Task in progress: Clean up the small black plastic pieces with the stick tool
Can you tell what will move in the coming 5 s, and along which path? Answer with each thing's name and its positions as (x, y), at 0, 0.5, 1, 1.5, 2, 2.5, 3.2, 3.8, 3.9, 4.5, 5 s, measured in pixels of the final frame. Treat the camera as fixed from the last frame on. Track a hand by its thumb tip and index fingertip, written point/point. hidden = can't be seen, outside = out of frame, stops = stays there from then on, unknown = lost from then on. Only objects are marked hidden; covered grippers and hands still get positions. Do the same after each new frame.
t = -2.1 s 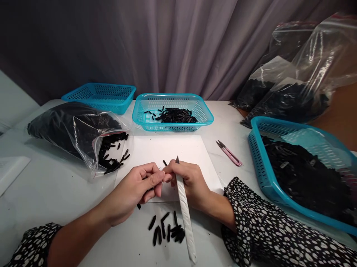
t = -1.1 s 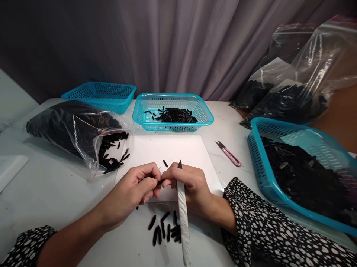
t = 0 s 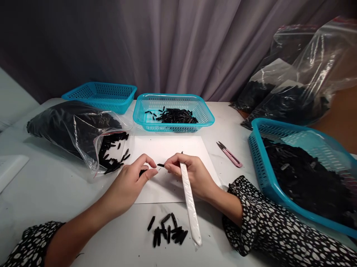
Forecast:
white wrapped stick tool: (190, 200) (198, 210) (194, 210) (197, 209) (192, 210) (190, 216) (196, 201) (198, 203) (199, 203) (199, 204) (206, 189)
small black plastic piece: (161, 165) (161, 169) (162, 171) (163, 173) (161, 176) (157, 218) stops
left hand: (158, 166)/(154, 172) (160, 165)/(160, 174) (161, 167)/(158, 179) (160, 169)/(160, 178) (147, 159)/(152, 161) (155, 161)/(153, 165) (160, 160)/(153, 162) (157, 158)/(152, 163) (154, 157)/(151, 160) (153, 160)/(151, 157) (155, 164)/(154, 160)
right hand: (165, 165)/(166, 171) (167, 165)/(164, 171) (165, 173)/(163, 173) (166, 173)/(165, 176) (166, 178)/(164, 176) (157, 198)/(157, 198) (158, 167)/(157, 169) (160, 168)/(159, 168) (160, 168)/(159, 165) (160, 168)/(159, 164) (164, 158)/(164, 165)

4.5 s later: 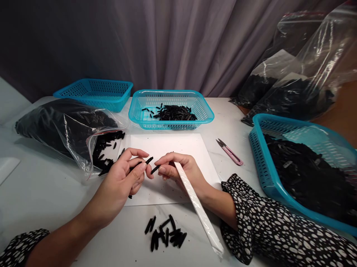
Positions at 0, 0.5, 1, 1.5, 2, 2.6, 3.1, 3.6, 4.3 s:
white wrapped stick tool: (198, 208) (205, 192) (212, 183) (211, 194) (210, 191) (206, 191) (216, 208) (200, 212) (215, 191)
handful of black plastic pieces: (133, 171) (138, 174) (139, 177) (132, 175) (133, 185) (134, 185) (134, 173) (140, 185) (136, 190)
left hand: (149, 161)/(146, 158) (152, 165)/(150, 161) (151, 169)/(151, 168) (147, 155)/(143, 171) (149, 160)/(151, 158) (154, 164)/(153, 164) (140, 158)/(145, 160) (155, 168)/(156, 150) (154, 165)/(154, 151)
right hand: (156, 170)/(156, 165) (161, 159)/(161, 166) (166, 154)/(158, 168) (161, 160)/(164, 171) (162, 160)/(159, 162) (158, 163)/(160, 174) (153, 193)/(158, 199) (154, 171)/(149, 169) (156, 163)/(158, 174)

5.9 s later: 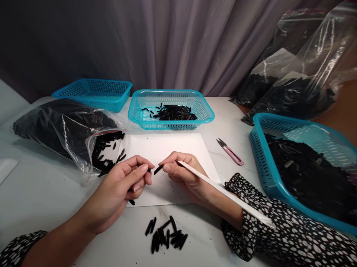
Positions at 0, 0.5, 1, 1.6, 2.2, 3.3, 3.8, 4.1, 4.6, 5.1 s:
white wrapped stick tool: (222, 191) (224, 192) (225, 193) (226, 196) (219, 219) (217, 217) (187, 214) (192, 215) (200, 212) (222, 209)
handful of black plastic pieces: (133, 187) (136, 178) (136, 177) (135, 177) (137, 189) (132, 183) (132, 179) (133, 177) (131, 182) (133, 186)
small black plastic piece: hidden hidden hidden (155, 169) (157, 169) (156, 175) (149, 265) stops
left hand: (151, 162)/(152, 170) (154, 164)/(153, 170) (156, 164)/(154, 171) (156, 164)/(151, 180) (156, 165)/(153, 184) (151, 160)/(148, 173) (149, 160)/(147, 163) (149, 159)/(149, 166) (144, 159)/(145, 165) (146, 162)/(151, 159)
right hand: (161, 165)/(162, 168) (161, 168)/(160, 170) (161, 171)/(160, 169) (162, 163)/(156, 165) (155, 171)/(152, 171) (157, 175)/(157, 180) (150, 182)/(154, 175) (156, 174)/(153, 173) (160, 171)/(156, 169) (161, 167)/(157, 164)

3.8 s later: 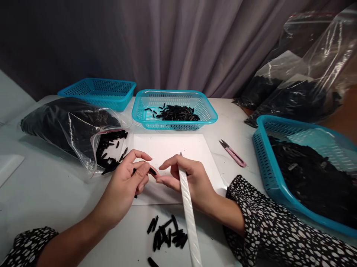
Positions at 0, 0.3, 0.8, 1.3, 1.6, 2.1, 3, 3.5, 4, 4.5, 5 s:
white wrapped stick tool: (190, 212) (195, 213) (203, 211) (225, 208) (229, 195) (201, 207) (217, 196) (230, 179) (217, 193) (219, 187) (231, 177)
handful of black plastic pieces: (136, 177) (137, 174) (134, 180) (136, 184) (137, 185) (141, 176) (136, 175) (137, 174) (139, 177) (137, 177) (140, 181)
left hand: (153, 158)/(150, 162) (153, 157)/(153, 164) (148, 157)/(148, 163) (149, 160)/(154, 158) (155, 160)/(155, 169) (157, 167)/(156, 156) (152, 162)/(154, 157) (154, 163)/(157, 158) (156, 168)/(158, 157) (148, 161)/(149, 152) (150, 159)/(155, 149)
right hand: (153, 179)/(157, 173) (159, 172)/(157, 172) (164, 170)/(159, 167) (164, 166)/(161, 162) (168, 161)/(163, 161) (156, 168)/(160, 175) (163, 160)/(162, 162) (172, 155)/(171, 165) (162, 164)/(165, 174) (165, 160)/(160, 161) (171, 154)/(168, 165)

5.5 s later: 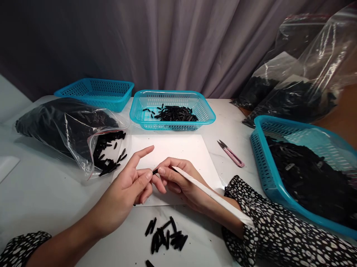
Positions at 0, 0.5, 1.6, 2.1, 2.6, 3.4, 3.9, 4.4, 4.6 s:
white wrapped stick tool: (211, 193) (215, 185) (220, 185) (222, 194) (234, 201) (206, 223) (187, 209) (195, 211) (196, 214)
handful of black plastic pieces: (137, 189) (138, 191) (138, 183) (135, 181) (132, 179) hidden hidden hidden hidden
small black plastic piece: hidden hidden (153, 168) (156, 176) (157, 181) (157, 264) stops
small black plastic piece: hidden hidden hidden hidden hidden (145, 167) (155, 166) (156, 167) (156, 170)
left hand: (154, 168)/(153, 148) (154, 167)/(155, 150) (153, 170)/(156, 157) (147, 178)/(153, 154) (136, 176)/(144, 155) (140, 169)/(153, 157) (150, 164)/(156, 143) (151, 168)/(148, 137) (152, 171)/(144, 136)
right hand: (158, 166)/(160, 177) (157, 165)/(165, 179) (166, 155)/(164, 168) (159, 169)/(159, 180) (160, 173)/(158, 182) (157, 180)/(159, 188) (155, 169)/(152, 165) (157, 170)/(156, 168) (158, 172)/(156, 168)

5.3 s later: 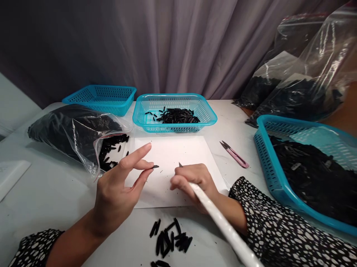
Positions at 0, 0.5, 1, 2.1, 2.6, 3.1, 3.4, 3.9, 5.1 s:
white wrapped stick tool: (220, 220) (245, 190) (227, 115) (201, 208) (206, 212) (199, 227) (210, 217) (212, 212) (217, 219)
left hand: (150, 170)/(151, 145) (149, 169)/(153, 157) (147, 166)/(149, 164) (149, 164)/(144, 162) (150, 165)/(145, 163) (152, 165)/(143, 164) (155, 168)/(145, 166) (151, 168)/(144, 166) (149, 166)/(148, 165)
right hand: (168, 173)/(169, 190) (184, 135)/(169, 147) (183, 100)/(168, 110) (161, 177)/(159, 181) (161, 179)/(160, 185) (161, 181)/(154, 189) (167, 171)/(163, 183) (163, 182)/(163, 188) (161, 168)/(157, 173)

